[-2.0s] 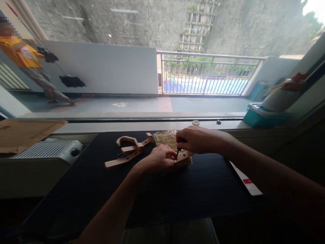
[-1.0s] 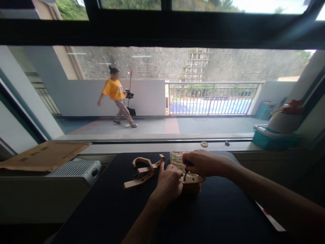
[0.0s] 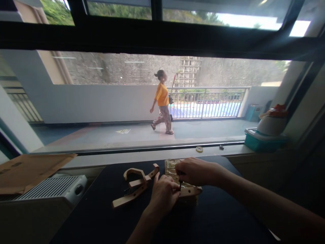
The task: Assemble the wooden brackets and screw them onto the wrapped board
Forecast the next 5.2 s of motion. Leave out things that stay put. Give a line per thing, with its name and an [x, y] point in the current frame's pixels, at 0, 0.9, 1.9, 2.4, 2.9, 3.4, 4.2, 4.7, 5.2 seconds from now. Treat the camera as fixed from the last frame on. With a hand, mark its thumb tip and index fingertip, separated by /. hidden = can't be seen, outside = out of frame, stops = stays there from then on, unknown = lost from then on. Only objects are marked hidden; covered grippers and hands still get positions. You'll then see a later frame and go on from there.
wooden bracket with screw holes: [187, 192] [180, 191] stops
left hand: [179, 192]/[182, 195] [173, 197]/[171, 188] [170, 195]/[167, 182] [166, 198]/[163, 183] stops

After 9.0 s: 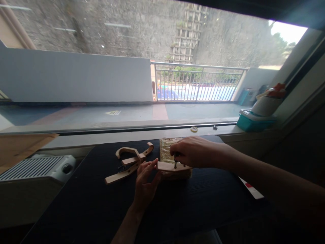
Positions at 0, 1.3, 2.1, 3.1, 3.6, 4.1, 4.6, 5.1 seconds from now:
small black screwdriver: [176, 157] [179, 140] [179, 139] [179, 140] [178, 140] [179, 141] stops
wooden bracket with screw holes: [175, 167] [176, 152] stops
left hand: [160, 173]/[158, 159] [173, 163]/[169, 147] [172, 156]/[164, 144] [172, 156]/[166, 144] [172, 156]/[166, 144] [170, 155]/[161, 141] [169, 154]/[166, 145] [169, 154]/[166, 145]
right hand: [178, 156]/[178, 158] [181, 137]/[175, 131] stops

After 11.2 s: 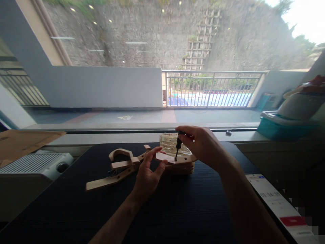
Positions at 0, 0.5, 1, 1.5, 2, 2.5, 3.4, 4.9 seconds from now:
right hand: [182, 136]/[174, 130] [180, 138]/[172, 131] [176, 140]/[168, 133] [179, 139]/[173, 131] [180, 138]/[173, 129] [177, 141]/[169, 132] [180, 137]/[176, 131] [178, 141]/[171, 131]

